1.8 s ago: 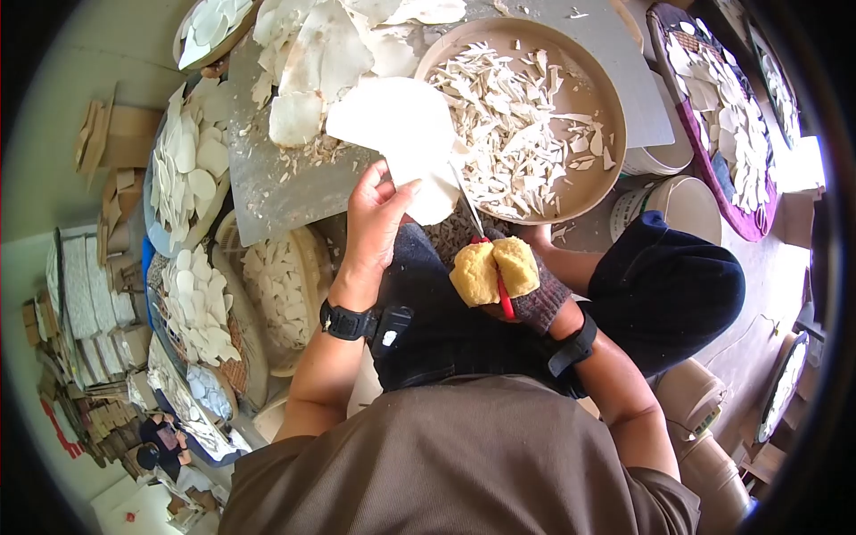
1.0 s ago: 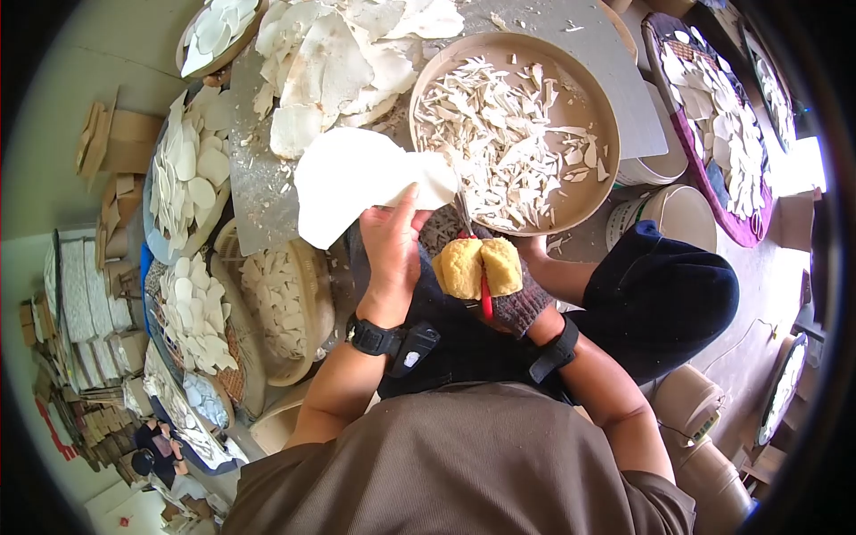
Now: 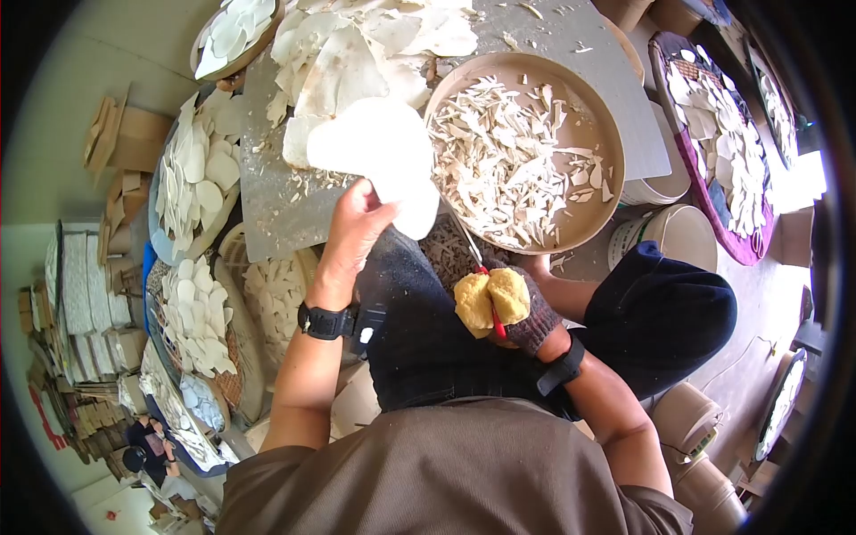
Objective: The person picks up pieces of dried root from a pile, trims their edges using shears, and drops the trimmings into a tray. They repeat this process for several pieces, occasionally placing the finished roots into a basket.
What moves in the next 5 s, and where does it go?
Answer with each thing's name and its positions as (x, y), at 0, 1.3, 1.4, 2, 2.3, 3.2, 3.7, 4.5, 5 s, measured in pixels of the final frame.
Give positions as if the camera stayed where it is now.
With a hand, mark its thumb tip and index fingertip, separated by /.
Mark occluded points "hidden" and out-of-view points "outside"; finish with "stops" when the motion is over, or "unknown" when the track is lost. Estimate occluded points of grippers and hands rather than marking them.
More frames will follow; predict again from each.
red shears with yellow padded handles: (484, 276) (503, 255) (500, 257) (493, 274) (495, 263) (490, 267) (732, 200) (543, 288) (532, 295)
large curved white root slice: (383, 152) (414, 212) (422, 227) (391, 209) (416, 251) (405, 280) hidden hidden hidden
left hand: (401, 199)/(402, 183) (392, 225)/(384, 200) (393, 234)/(386, 206) (381, 233)/(364, 200) (394, 267)/(384, 224) (370, 248)/(378, 224) (409, 197)/(409, 190) (454, 207)/(452, 198) (479, 195)/(479, 193)
right hand: (476, 311)/(473, 290) (524, 257)/(489, 255) (535, 248)/(497, 249) (487, 291)/(475, 285) (497, 284)/(479, 261) (500, 283)/(479, 270) (635, 255)/(640, 235) (549, 300)/(518, 305) (483, 297)/(478, 276)

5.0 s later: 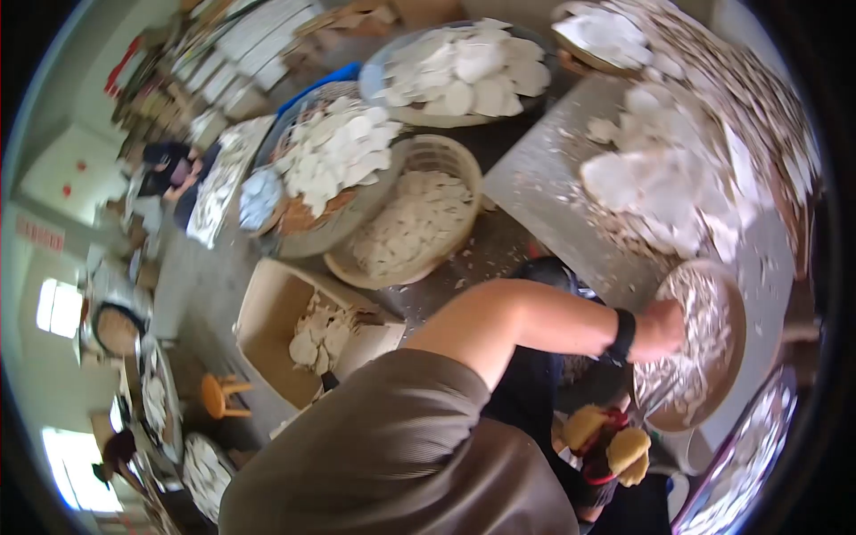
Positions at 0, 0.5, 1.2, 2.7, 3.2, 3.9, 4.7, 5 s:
red shears with yellow padded handles: (618, 428) (620, 420) (613, 414) (592, 414) (589, 412) (615, 392) (625, 367) (631, 366)
small rounded white root slice: (613, 181) (613, 181) (613, 181) (613, 181) (613, 181) (613, 181) (606, 207) (630, 286)
left hand: (655, 342)/(654, 341) (657, 316)/(663, 311) (630, 299)/(631, 289) (660, 352)/(661, 353) (655, 361)/(652, 350) (660, 280)/(657, 274) (591, 214)/(607, 211) (629, 303)/(633, 257)
right hand: (599, 399)/(602, 383) (594, 394)/(601, 376) (614, 425)/(620, 403) (591, 419)/(597, 403) (588, 418)/(593, 405) (604, 400)/(601, 387) (616, 378)/(616, 363) (619, 376)/(621, 361)

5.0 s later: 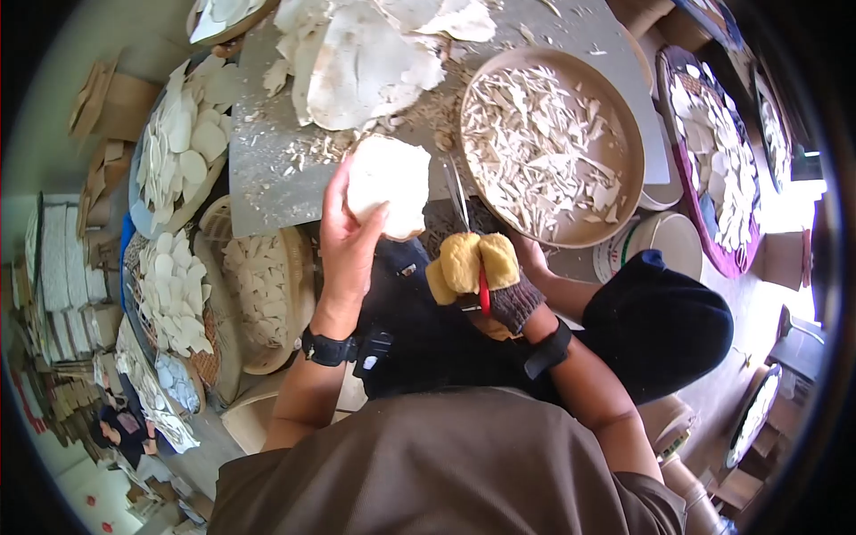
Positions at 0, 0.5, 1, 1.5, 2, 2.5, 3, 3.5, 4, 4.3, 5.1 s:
red shears with yellow padded handles: (471, 243) (473, 243) (470, 245) (464, 249) (469, 244) (449, 251) (455, 251) (457, 252) (461, 252) (463, 251) (461, 260)
small rounded white root slice: (389, 185) (411, 194) (409, 197) (404, 206) (405, 213) (376, 190) (388, 195) (391, 199) (397, 203) (404, 216) (391, 202)
left hand: (390, 211)/(357, 164) (408, 213)/(373, 177) (407, 214)/(386, 178) (395, 223)/(384, 183) (391, 220)/(378, 174) (385, 197)/(347, 164) (395, 201)/(370, 161) (389, 208)/(365, 178) (391, 212)/(380, 179) (395, 221)/(392, 187) (383, 201)/(370, 175)
right hand: (468, 266)/(456, 250) (464, 268)/(451, 251) (456, 279)/(450, 263) (454, 282)/(449, 267) (470, 256)/(457, 253) (441, 276)/(433, 268) (447, 278)/(440, 265) (443, 285)/(441, 266) (453, 280)/(447, 267) (457, 277)/(449, 263) (453, 285)/(449, 274)

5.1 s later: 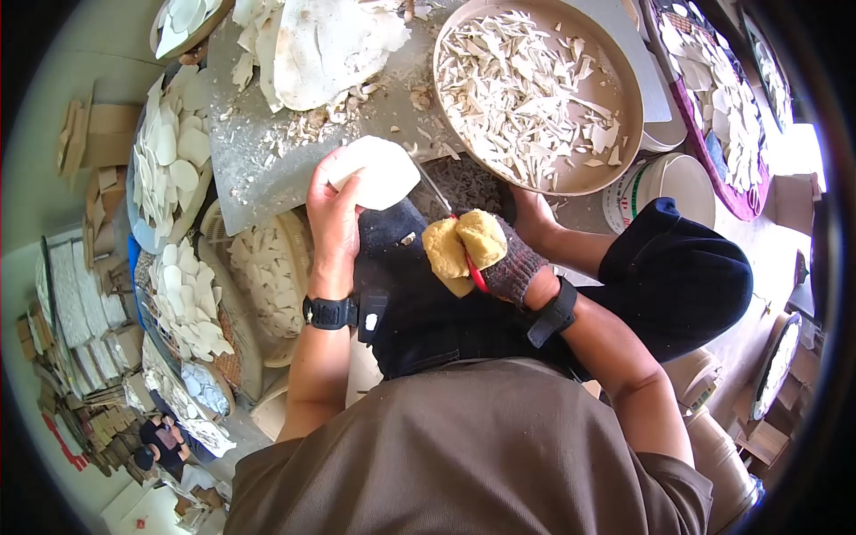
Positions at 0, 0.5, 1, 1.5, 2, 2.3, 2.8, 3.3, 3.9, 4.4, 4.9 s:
red shears with yellow padded handles: (455, 222) (461, 221) (476, 202) (464, 204) (465, 216) (467, 223) (457, 219) (459, 213) (448, 221) (447, 226) (451, 219)
small rounded white root slice: (374, 173) (389, 177) (392, 158) (403, 162) (356, 179) hidden hidden hidden hidden hidden hidden
large cracked, brown-stained root slice: (328, 48) (328, 48) (328, 48) (328, 48) (328, 48) (328, 48) (335, 37) (309, 94) (359, 126) (386, 133) (385, 127)
left hand: (361, 172)/(345, 148) (375, 169)/(369, 143) (356, 193)/(368, 184) (400, 182)/(362, 142) (339, 185)/(366, 142) (597, 67)/outside (296, 55)/(262, 42) (265, 114)/(268, 106) (326, 149)/(311, 123) (364, 157)/(337, 122) (353, 144)/(359, 120)
right hand: (450, 250)/(444, 239) (454, 245)/(447, 236) (495, 196)/(469, 201) (454, 233)/(447, 209) (456, 258)/(453, 242) (461, 252)/(458, 237) (457, 254)/(451, 242) (458, 250)/(443, 231) (463, 240)/(443, 228) (454, 247)/(435, 233) (452, 254)/(438, 232)

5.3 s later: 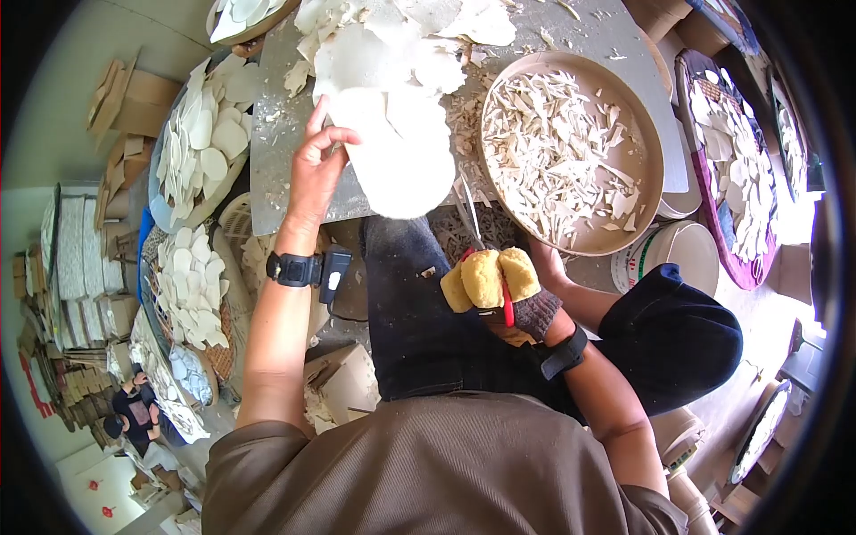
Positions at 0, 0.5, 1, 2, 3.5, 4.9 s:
red shears with yellow padded handles: (481, 257) (464, 253) (452, 252) (482, 240) (523, 248) (502, 233)
large cracked, brown-stained root slice: (396, 150) (381, 159) (385, 164) (286, 316) hidden hidden
pointed white root piece: hidden hidden hidden (418, 141) (406, 138) (443, 168)
left hand: (351, 147)/(360, 144) (340, 167)/(346, 166) (382, 189)/(341, 152) (287, 328)/(275, 315) (399, 140)/(406, 131) (462, 174)/(461, 160)
right hand: (486, 281)/(470, 263) (482, 274)/(464, 257) (460, 268)/(449, 253) (474, 270)/(473, 257) (531, 255)/(513, 244) (486, 271)/(482, 243)

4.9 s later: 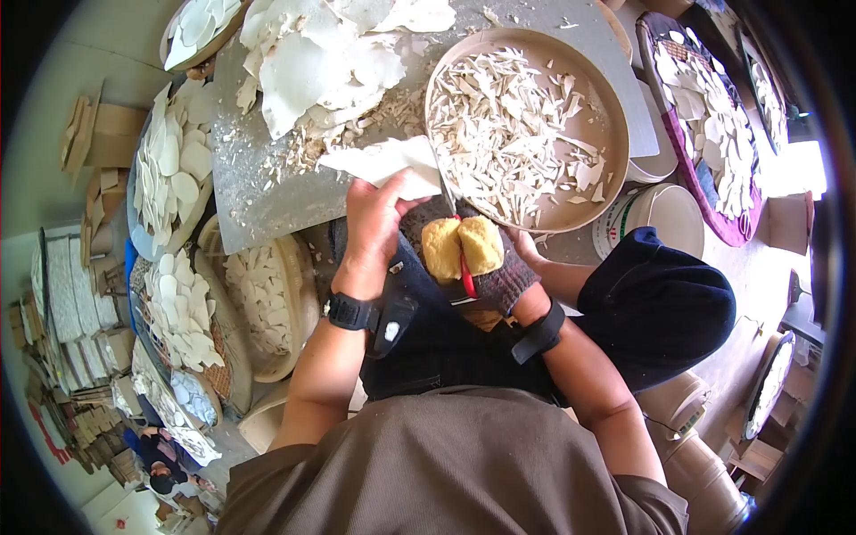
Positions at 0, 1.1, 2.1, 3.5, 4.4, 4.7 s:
red shears with yellow padded handles: (456, 222) (455, 226) (464, 227) (445, 245) (440, 307) (443, 293)
pointed white root piece: (391, 165) (393, 156) (420, 167) (397, 195) hidden hidden
small white root scrap: hidden hidden hidden hidden (466, 146) (443, 143)
left hand: (405, 168)/(405, 154) (400, 169)/(372, 135) (423, 178)/(417, 142) (383, 200)/(376, 169) (453, 135)/(461, 121) (430, 145)/(430, 136)
right hand: (443, 263)/(438, 234) (446, 273)/(445, 242) (478, 232)/(451, 226) (438, 286)/(431, 262) (438, 329)/(422, 300) (438, 302)/(430, 289)

